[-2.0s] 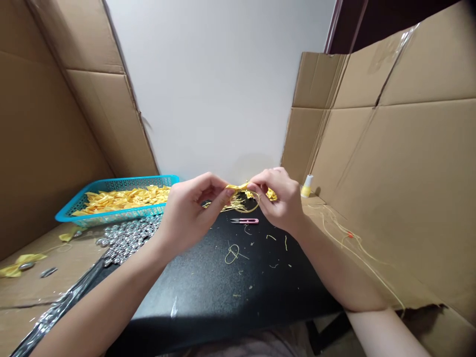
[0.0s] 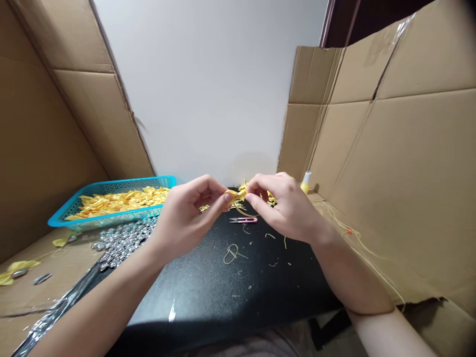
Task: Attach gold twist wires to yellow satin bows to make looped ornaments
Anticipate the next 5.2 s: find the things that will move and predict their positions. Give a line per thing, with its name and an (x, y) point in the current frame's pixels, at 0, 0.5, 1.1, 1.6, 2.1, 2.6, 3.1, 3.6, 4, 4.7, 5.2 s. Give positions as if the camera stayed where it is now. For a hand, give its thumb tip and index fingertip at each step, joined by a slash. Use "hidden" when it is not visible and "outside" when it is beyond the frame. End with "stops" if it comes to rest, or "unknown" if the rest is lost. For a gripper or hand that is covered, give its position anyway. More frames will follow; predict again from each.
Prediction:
yellow satin bow with gold wire loop: (237, 194) (229, 191) (223, 181) (219, 179) (220, 178) (222, 179) (221, 175) (221, 175) (220, 175) (226, 183) (227, 183)
pink thread snips: (244, 220) (242, 219) (254, 175) (250, 174) (249, 176) (249, 176) (253, 171) (246, 204) (244, 213) (239, 212) (239, 212)
left hand: (231, 197)/(227, 205) (223, 188)/(223, 180) (218, 184)/(215, 185) (220, 186)/(214, 189) (221, 187)/(215, 190) (221, 188)/(215, 190) (219, 183)/(213, 185) (218, 181)/(215, 179) (218, 182)/(215, 180) (220, 191)/(217, 181) (215, 195)/(215, 194)
right hand: (250, 194)/(253, 202) (245, 223)/(247, 215) (260, 177)/(256, 179) (249, 179)/(251, 180) (248, 178)/(250, 183) (247, 178)/(249, 184) (254, 171)/(256, 179) (245, 204)/(247, 206) (243, 215)/(246, 213) (251, 178)/(253, 178) (233, 180)/(237, 182)

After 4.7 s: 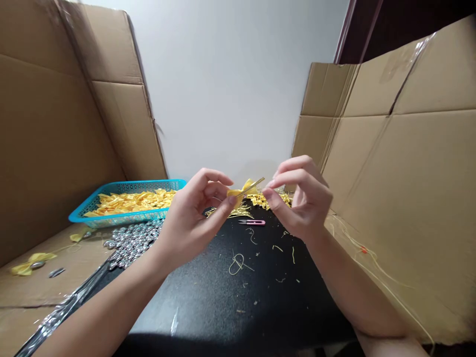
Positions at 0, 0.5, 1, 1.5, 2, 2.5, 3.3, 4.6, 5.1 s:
yellow satin bow with gold wire loop: (242, 192) (243, 192) (235, 196) (236, 195) (233, 200) (231, 200) (238, 201) (237, 204) (239, 207)
left hand: (236, 200)/(233, 189) (230, 203)/(231, 202) (232, 196)/(229, 195) (236, 199)/(232, 195) (234, 194)/(230, 192) (233, 193)/(229, 192) (234, 197)/(229, 190) (235, 201)/(233, 196) (238, 205)/(239, 202)
right hand: (268, 189)/(269, 189) (249, 190)/(253, 192) (245, 188)/(246, 194) (243, 198)/(237, 198) (245, 200)/(240, 202) (242, 200)/(238, 203) (252, 192)/(250, 198) (247, 198)/(247, 201) (244, 205)/(246, 208)

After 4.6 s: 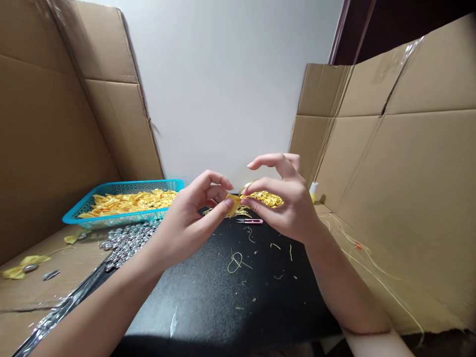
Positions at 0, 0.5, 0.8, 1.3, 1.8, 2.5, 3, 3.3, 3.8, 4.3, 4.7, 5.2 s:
left hand: (234, 198)/(231, 194) (237, 203)/(237, 200) (237, 206)/(238, 202) (236, 205)/(236, 199) (237, 206)/(239, 195) (233, 204)/(238, 193) (234, 206)/(238, 197) (236, 203)/(236, 193) (231, 203)/(233, 191) (232, 209)/(237, 196) (231, 206)/(234, 194) (232, 199)/(234, 189)
right hand: (245, 196)/(245, 198) (242, 203)/(245, 205) (244, 204)/(247, 207) (244, 201)/(244, 204) (243, 205)/(245, 208) (244, 204)/(244, 207) (244, 204)/(243, 209) (243, 203)/(243, 207) (244, 203)/(243, 205) (245, 201)/(243, 206) (247, 200)/(247, 205) (252, 194)/(254, 193)

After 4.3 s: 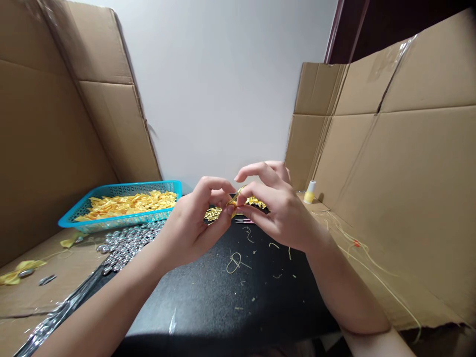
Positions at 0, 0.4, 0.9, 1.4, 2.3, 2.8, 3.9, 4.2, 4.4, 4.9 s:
yellow satin bow with gold wire loop: (234, 205) (234, 204) (238, 206) (241, 205) (239, 205) (239, 196) (237, 201) stops
left hand: (228, 210)/(233, 198) (227, 208)/(230, 196) (228, 200)/(230, 191) (234, 204)/(234, 202) (237, 206)/(234, 205) (232, 198)/(229, 198) (233, 197)/(231, 217) (238, 205)/(232, 221) (236, 203)/(231, 221) (235, 213)/(229, 226)
right hand: (241, 203)/(240, 208) (243, 201)/(243, 207) (248, 195)/(250, 195) (261, 185)/(268, 183) (259, 206)/(255, 199) (248, 209)/(252, 206) (244, 202)/(246, 209) (240, 199)/(246, 212) (242, 198)/(246, 210) (244, 202)/(247, 213)

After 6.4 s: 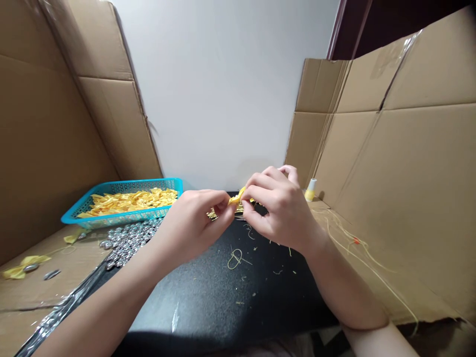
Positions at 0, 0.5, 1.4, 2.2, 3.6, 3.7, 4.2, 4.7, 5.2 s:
left hand: (231, 208)/(218, 223) (235, 205)/(218, 223) (236, 203)/(228, 225) (224, 191)/(228, 204) (232, 188)/(232, 191) (231, 189)/(232, 192) (229, 186)/(227, 193) (231, 198)/(236, 198) (228, 199)/(232, 201)
right hand: (247, 199)/(246, 206) (253, 195)/(247, 200) (241, 203)/(246, 209) (247, 196)/(244, 193) (247, 187)/(247, 194) (246, 188)/(247, 196) (239, 204)/(236, 197) stops

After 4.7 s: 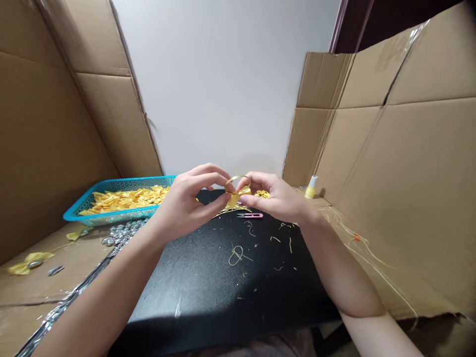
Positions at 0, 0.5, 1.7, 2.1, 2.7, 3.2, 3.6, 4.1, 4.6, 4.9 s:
yellow satin bow with gold wire loop: (236, 196) (237, 199) (206, 195) (204, 200) (202, 201) stops
left hand: (231, 195)/(236, 195) (228, 196)/(232, 198) (209, 200)/(205, 203) (206, 198)/(205, 192) (210, 202)/(211, 196) (189, 224)/(191, 222) (183, 249)/(188, 246) (202, 256)/(206, 259) (209, 252)/(210, 251) (211, 253)/(212, 253)
right hand: (240, 201)/(238, 195) (240, 199)/(237, 197) (237, 196)/(232, 188) (253, 182)/(251, 178) (316, 148)/(315, 148) (307, 147)/(304, 152) (231, 240)/(234, 239) (234, 246)/(228, 243) (228, 233)/(230, 234) (230, 247)/(233, 251)

